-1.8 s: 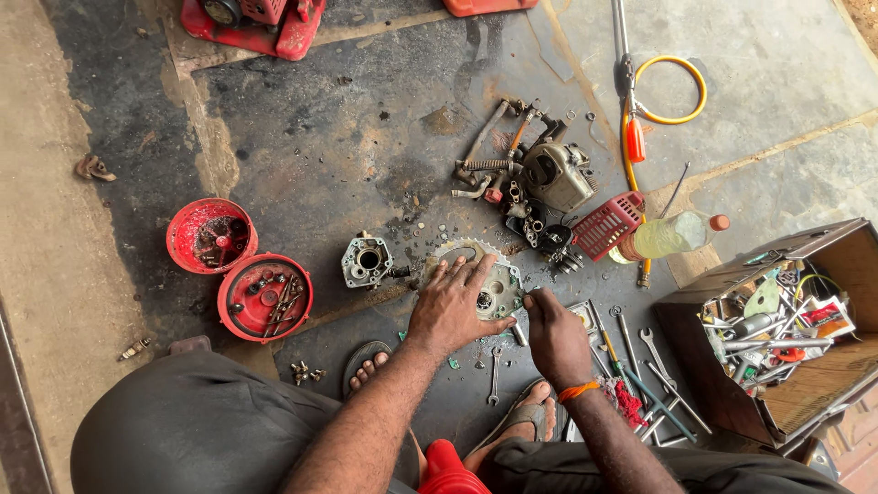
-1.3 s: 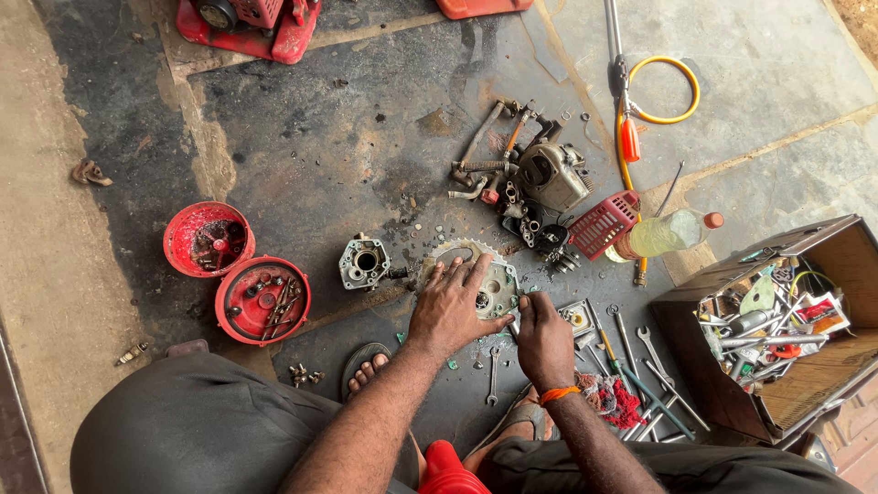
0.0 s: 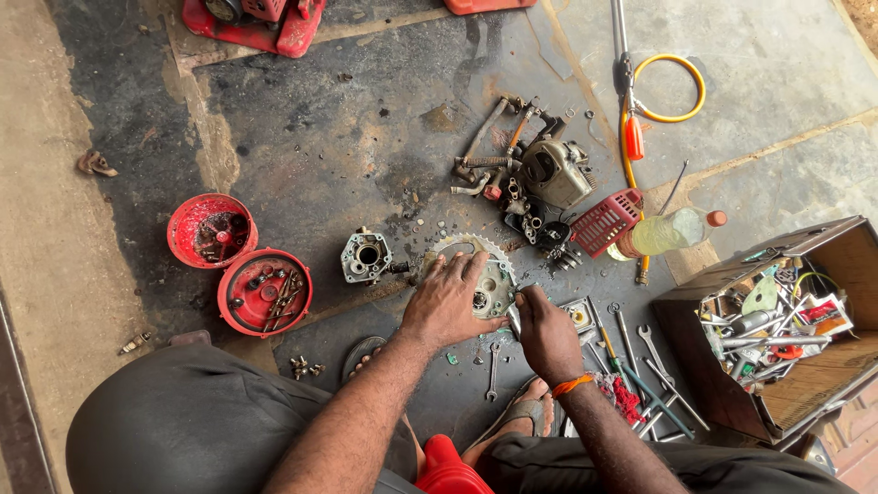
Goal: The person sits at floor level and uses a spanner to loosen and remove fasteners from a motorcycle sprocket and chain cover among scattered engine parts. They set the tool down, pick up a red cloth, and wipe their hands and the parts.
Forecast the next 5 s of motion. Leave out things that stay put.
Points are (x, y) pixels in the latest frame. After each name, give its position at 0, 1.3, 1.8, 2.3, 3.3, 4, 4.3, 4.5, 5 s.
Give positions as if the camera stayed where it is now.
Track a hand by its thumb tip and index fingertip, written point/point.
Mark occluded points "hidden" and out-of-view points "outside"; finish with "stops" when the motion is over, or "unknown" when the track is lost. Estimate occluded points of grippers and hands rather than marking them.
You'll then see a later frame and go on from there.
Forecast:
grey metal crankcase half: (487, 290) (491, 258) (502, 244) (505, 246) (510, 274) (512, 310) (521, 313) (526, 311) (528, 298)
small thin scraper blade: (516, 292) hidden hidden (534, 247) (538, 272) (540, 307) (556, 314) (560, 313) (560, 303)
left hand: (507, 325)/(479, 247) (510, 298)/(485, 216) (518, 281)/(496, 202) (526, 279)/(496, 203) (529, 305)/(495, 231) (532, 347)/(501, 264) (538, 357)/(517, 268) (543, 355)/(524, 267) (546, 341)/(527, 251)
right hand: (518, 299)/(523, 300) (529, 325)/(543, 324) (549, 256)/(539, 264) (539, 250)/(543, 255) (539, 278)/(547, 288) (544, 317)/(551, 323) (562, 323)/(565, 321) (569, 323)/(574, 321) (566, 309)/(575, 315)

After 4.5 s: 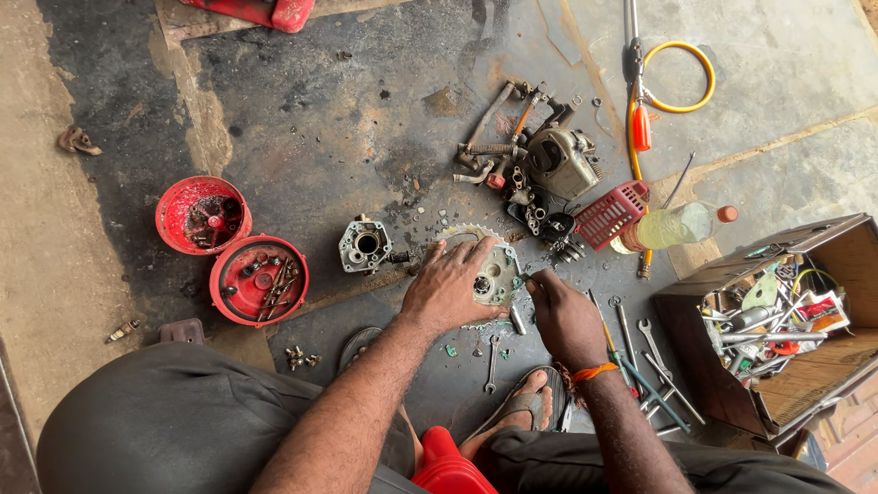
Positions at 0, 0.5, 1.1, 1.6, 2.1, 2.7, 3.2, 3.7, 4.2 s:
grey metal crankcase half: (490, 276) (492, 263) (498, 252) (500, 247) (505, 241) (509, 228) (509, 223) (508, 217) (506, 210)
small thin scraper blade: (523, 277) (523, 267) (533, 251) (531, 251) (535, 246) (542, 228) (540, 220) (534, 223) (537, 207)
left hand: (505, 318)/(488, 233) (508, 304)/(491, 216) (515, 294)/(496, 206) (516, 287)/(498, 202) (523, 281)/(503, 196) (522, 267)/(506, 187) (525, 262)/(506, 180) (524, 257)/(504, 173) (522, 250)/(502, 167)
right hand: (531, 286)/(536, 286) (527, 272)/(537, 279) (535, 258)/(544, 263) (535, 260)/(544, 265) (541, 253)/(551, 259) (545, 239)/(554, 247) (544, 229)/(552, 238) (537, 227)/(547, 237) (540, 215)/(551, 226)

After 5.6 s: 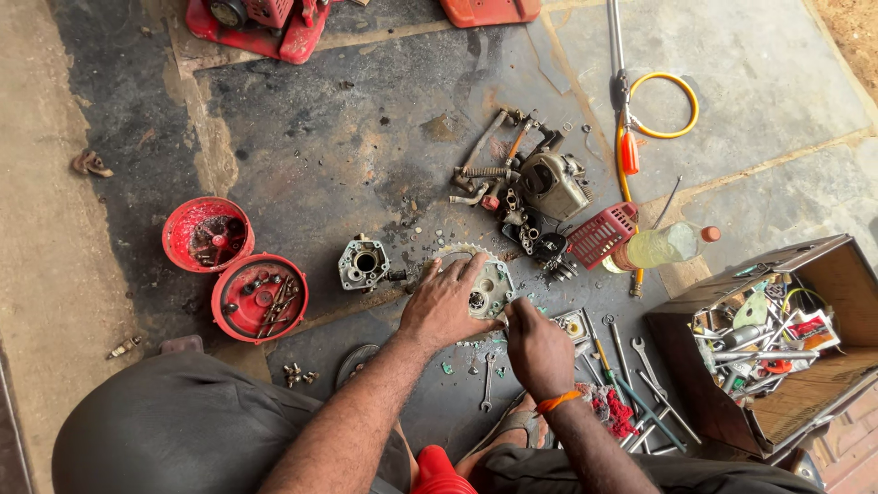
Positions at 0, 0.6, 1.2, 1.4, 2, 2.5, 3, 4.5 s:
grey metal crankcase half: (484, 291) (485, 294) (487, 298) (487, 298) (486, 304) (467, 302) (468, 290) (483, 267)
small thin scraper blade: (505, 307) (506, 312) (516, 302) (516, 302) hidden hidden hidden (520, 268)
left hand: (503, 329)/(477, 250) (504, 334)/(478, 249) (506, 334)/(482, 253) (505, 337)/(481, 254) (501, 342)/(480, 259) (483, 341)/(462, 258) (483, 328)/(461, 246) (499, 307)/(480, 225)
right hand: (510, 308)/(519, 315) (512, 311)/(518, 316) (516, 316)/(524, 319) (517, 316)/(525, 319) (551, 300)/(555, 303) (528, 324)/(535, 325) (537, 300)/(532, 325) (531, 276)/(523, 270)

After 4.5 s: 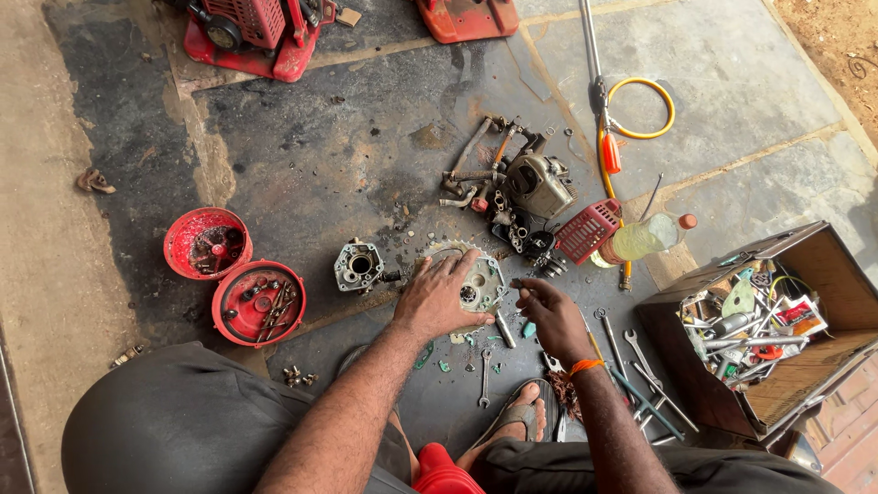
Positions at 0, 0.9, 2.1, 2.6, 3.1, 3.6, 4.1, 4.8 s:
grey metal crankcase half: (475, 285) (474, 280) (473, 284) (481, 276) (490, 274) (483, 276) (486, 277) (478, 280)
left hand: (492, 324)/(471, 245) (495, 317)/(468, 240) (494, 315)/(451, 248) (501, 307)/(461, 238) (511, 296)/(467, 236) (505, 308)/(465, 236) (500, 313)/(469, 237) (496, 315)/(464, 238)
right hand: (522, 293)/(515, 288) (508, 284)/(517, 289) (500, 296)/(508, 301) (505, 286)/(515, 291) (507, 285)/(518, 293) (511, 285)/(521, 288) (512, 289)/(521, 293) (501, 296)/(511, 298)

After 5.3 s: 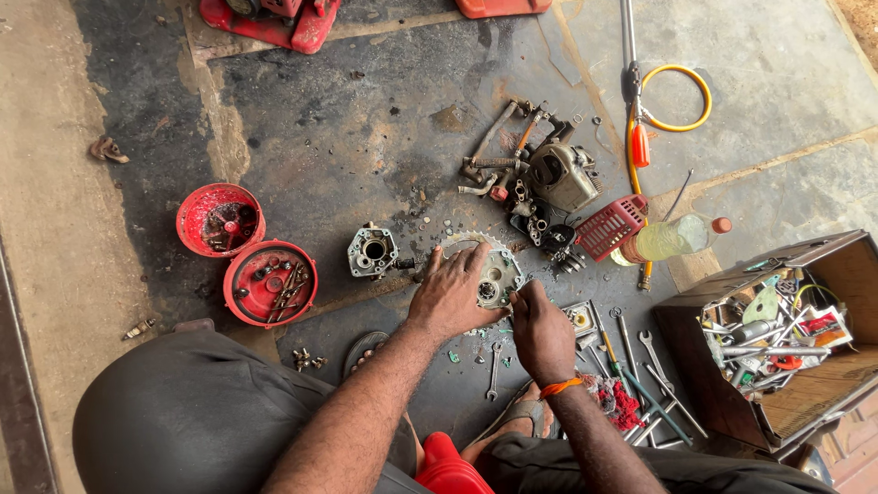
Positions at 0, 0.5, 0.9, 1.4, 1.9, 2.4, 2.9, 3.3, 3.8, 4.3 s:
grey metal crankcase half: (492, 281) (492, 285) (492, 288) (490, 292) (492, 280) (504, 265) (505, 271) (506, 280) (505, 294) (511, 313)
small thin scraper blade: (512, 292) (504, 303) (516, 304) (518, 298) (520, 291) (522, 285) (524, 292) (525, 304) (523, 319) (529, 338)
left hand: (508, 315)/(481, 238) (505, 319)/(479, 243) (508, 324)/(480, 246) (525, 326)/(461, 272) (508, 330)/(489, 237) (511, 309)/(506, 221) (513, 317)/(516, 229) (512, 325)/(517, 238) (510, 339)/(516, 251) (519, 354)/(522, 267)
right hand: (512, 295)/(523, 300) (505, 308)/(517, 310) (517, 312)/(527, 314) (543, 298)/(546, 303) (548, 298)/(543, 299) (534, 279)/(535, 274) (532, 276)/(533, 269) (533, 293)/(532, 285) (536, 310)/(533, 304) (540, 327)/(538, 320)

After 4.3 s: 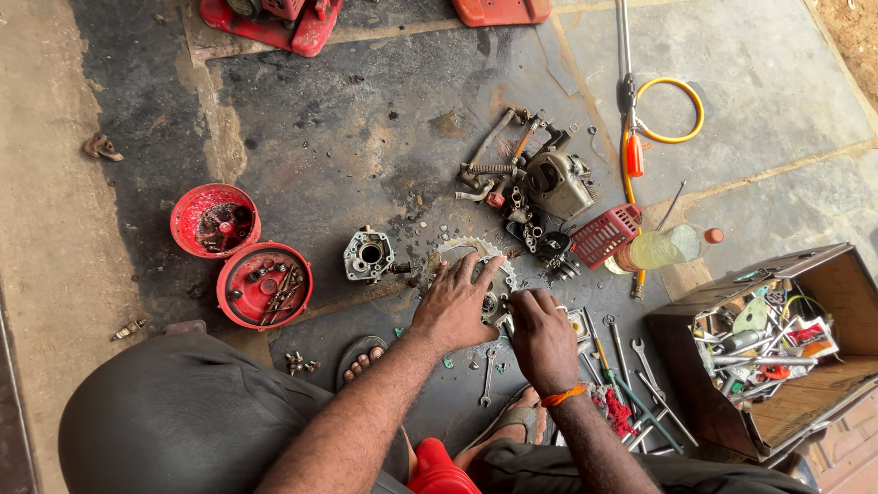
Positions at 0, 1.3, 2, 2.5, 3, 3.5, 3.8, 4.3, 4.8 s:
small thin scraper blade: (502, 318) (502, 332) (516, 288) (516, 298) (514, 311) (508, 322) (536, 305) (512, 306) (506, 321)
left hand: (494, 336)/(497, 253) (491, 351)/(496, 265) (495, 333)/(499, 256) (498, 333)/(501, 251) (500, 339)/(501, 255) (500, 343)/(498, 255) (497, 348)/(490, 246) (487, 345)/(472, 252) (493, 341)/(467, 260)
right hand: (512, 308)/(511, 302) (514, 324)/(515, 316) (522, 294)/(527, 288) (520, 305)/(526, 307) (516, 312)/(526, 314) (512, 318)/(520, 320) (537, 310)/(544, 310) (520, 309)/(522, 303) (511, 324)/(517, 324)

